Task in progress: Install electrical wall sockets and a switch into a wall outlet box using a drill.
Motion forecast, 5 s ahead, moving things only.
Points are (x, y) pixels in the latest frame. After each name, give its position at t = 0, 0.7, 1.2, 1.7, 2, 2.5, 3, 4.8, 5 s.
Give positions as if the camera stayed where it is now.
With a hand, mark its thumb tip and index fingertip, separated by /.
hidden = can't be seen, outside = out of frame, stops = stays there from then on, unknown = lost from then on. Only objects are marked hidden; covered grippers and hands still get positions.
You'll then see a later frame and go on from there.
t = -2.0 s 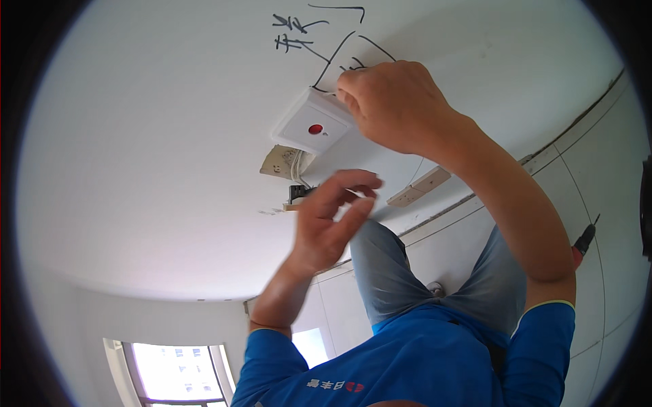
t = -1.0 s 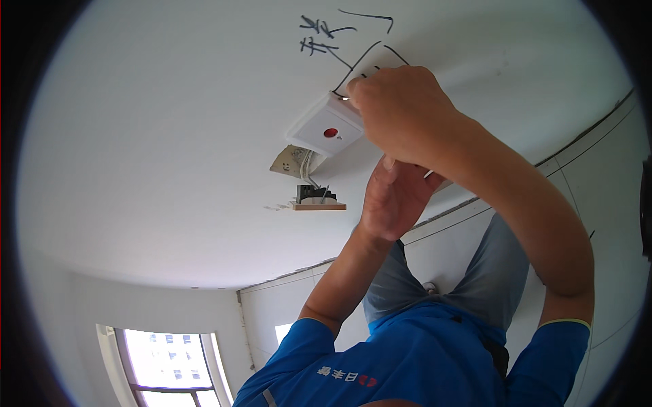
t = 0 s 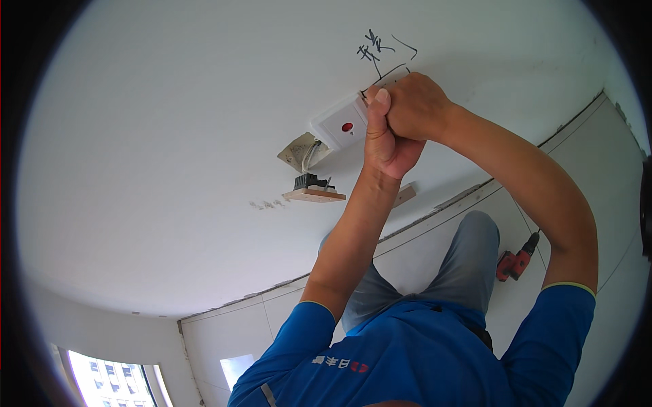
left hand: (376, 90)/(404, 81) (410, 138)/(432, 114) (380, 97)/(412, 84) (383, 92)/(413, 81) (384, 96)/(419, 82) (373, 91)/(415, 75) (363, 86)/(409, 65) (419, 223)/(431, 225) (422, 227)/(430, 232)
right hand: (382, 106)/(384, 104) (393, 127)/(397, 117) (376, 109)/(381, 103) (381, 115)/(382, 105) (379, 115)/(381, 105) (378, 111)/(380, 101) (382, 106)/(384, 101) (497, 275)/(501, 272) (498, 277)/(514, 271)

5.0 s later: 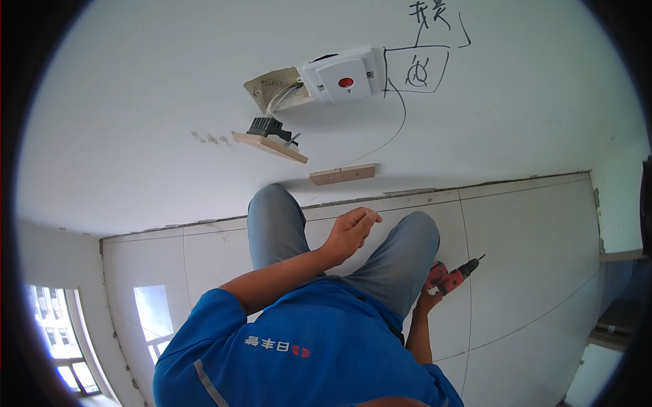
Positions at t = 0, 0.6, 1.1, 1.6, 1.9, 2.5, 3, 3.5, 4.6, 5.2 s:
red and black cordless drill: (452, 278) (502, 263) (363, 229) (382, 200) (384, 199) (389, 192) (394, 198) (349, 219) (323, 203) (308, 204)
left hand: (372, 215)/(379, 223) (393, 212)/(403, 216) (355, 165)/(377, 145) (378, 133)/(395, 120) (381, 132)/(394, 119) (359, 123)/(378, 117) (344, 111)/(360, 104) (323, 101)/(362, 103) (318, 96)/(377, 104) (322, 96)/(373, 104)
right hand: (424, 283)/(441, 282) (483, 254)/(485, 255) (372, 231)/(381, 212) (389, 204)/(391, 188) (390, 206)/(393, 185) (391, 208)/(391, 197) (392, 211)/(393, 202) (379, 228)/(381, 210) (367, 220)/(363, 208) (361, 219)/(356, 208)

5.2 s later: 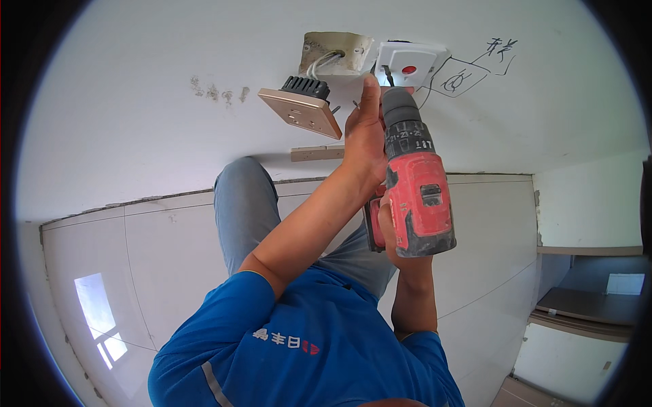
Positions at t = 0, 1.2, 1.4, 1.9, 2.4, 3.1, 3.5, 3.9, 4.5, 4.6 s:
red and black cordless drill: (417, 191) (419, 212) (432, 229) (470, 265) (428, 274) (424, 281) (416, 293) (421, 295) (438, 286) (438, 286)
white switch panel with red button: (409, 67) (419, 80) (421, 101) (401, 126) (384, 119) (360, 190) (360, 186) (352, 179) (352, 173) (346, 175)
left hand: (364, 73)/(400, 93) (398, 108)/(396, 102) (399, 128)/(397, 117) (383, 149)/(378, 140) (371, 148)/(360, 146) (340, 213)/(335, 209) (331, 203)/(334, 195) (314, 187)/(329, 186) (317, 186)/(328, 172) (313, 184)/(321, 171)
right hand: (385, 202)/(386, 192) (395, 216)/(393, 200) (401, 228)/(407, 208) (442, 262)/(452, 248) (410, 275)/(418, 268) (410, 273)/(410, 275) (404, 284)/(403, 284) (391, 296)/(387, 294) (329, 248)/(328, 248) (320, 256)/(320, 257)

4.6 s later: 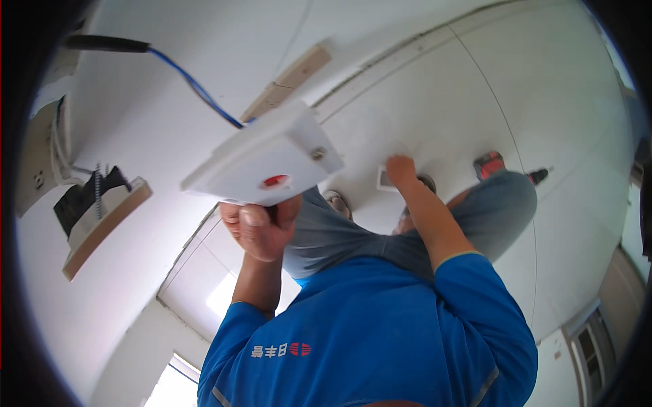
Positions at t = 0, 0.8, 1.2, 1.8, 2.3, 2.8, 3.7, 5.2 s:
white switch panel with red button: (267, 161) (279, 105) (283, 104) (316, 108) (320, 104) (315, 106) (338, 112) (348, 106)
white square trim frame: (386, 178) (510, 75) outside (207, 285) (168, 318) (206, 243) (301, 184) (340, 165)
left hand: (236, 213)/(260, 150) (258, 161)/(285, 157) (278, 167)/(306, 146) (324, 201)/(331, 148) (315, 168)/(320, 149) (305, 152)/(315, 148) (313, 141)/(296, 136) (336, 162)/(329, 157)
right hand: (391, 166)/(392, 165) (471, 81)/(460, 65) (448, 90)/(412, 69) (423, 93)/(399, 60) (374, 119)/(363, 71) (366, 129)/(366, 113) (391, 97)/(393, 77) (421, 87)/(338, 23)

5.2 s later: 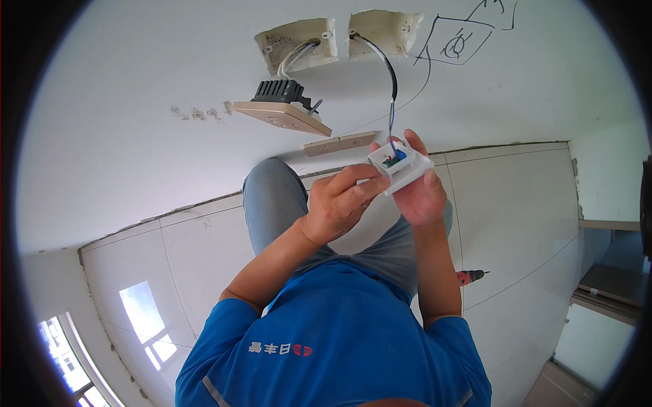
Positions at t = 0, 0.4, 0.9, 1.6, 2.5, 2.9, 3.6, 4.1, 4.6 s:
white switch panel with red button: (400, 166) (398, 164) (380, 164) (372, 132) stops
white square trim frame: (407, 175) (400, 173) (376, 174) (373, 141) stops
left hand: (374, 191)/(386, 181) (371, 186)/(378, 175) (358, 185)/(358, 171) (324, 172)/(323, 164) (294, 167)/(302, 168) (292, 167)/(301, 167) (295, 166)/(304, 166) (299, 166)/(307, 165) (301, 165)/(310, 165)
right hand: (430, 170)/(407, 131) (402, 164)/(409, 140) (389, 165)/(397, 142) (465, 199)/(469, 194) (440, 246)/(426, 240) (440, 240)/(425, 237) (441, 234)/(429, 226) stops

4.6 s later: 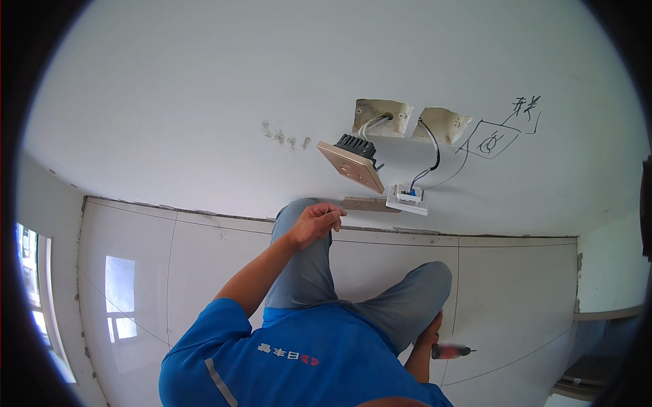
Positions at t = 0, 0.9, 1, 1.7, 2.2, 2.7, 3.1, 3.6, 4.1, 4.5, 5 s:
right hand: (442, 311)/(432, 303) (440, 312)/(428, 302) (441, 312)/(429, 302) (441, 311)/(428, 301) (442, 313)/(429, 304) (443, 312)/(431, 303) (443, 312)/(430, 304) (439, 315)/(427, 306) (438, 317)/(426, 308) (439, 314)/(425, 306) (429, 321)/(419, 313)

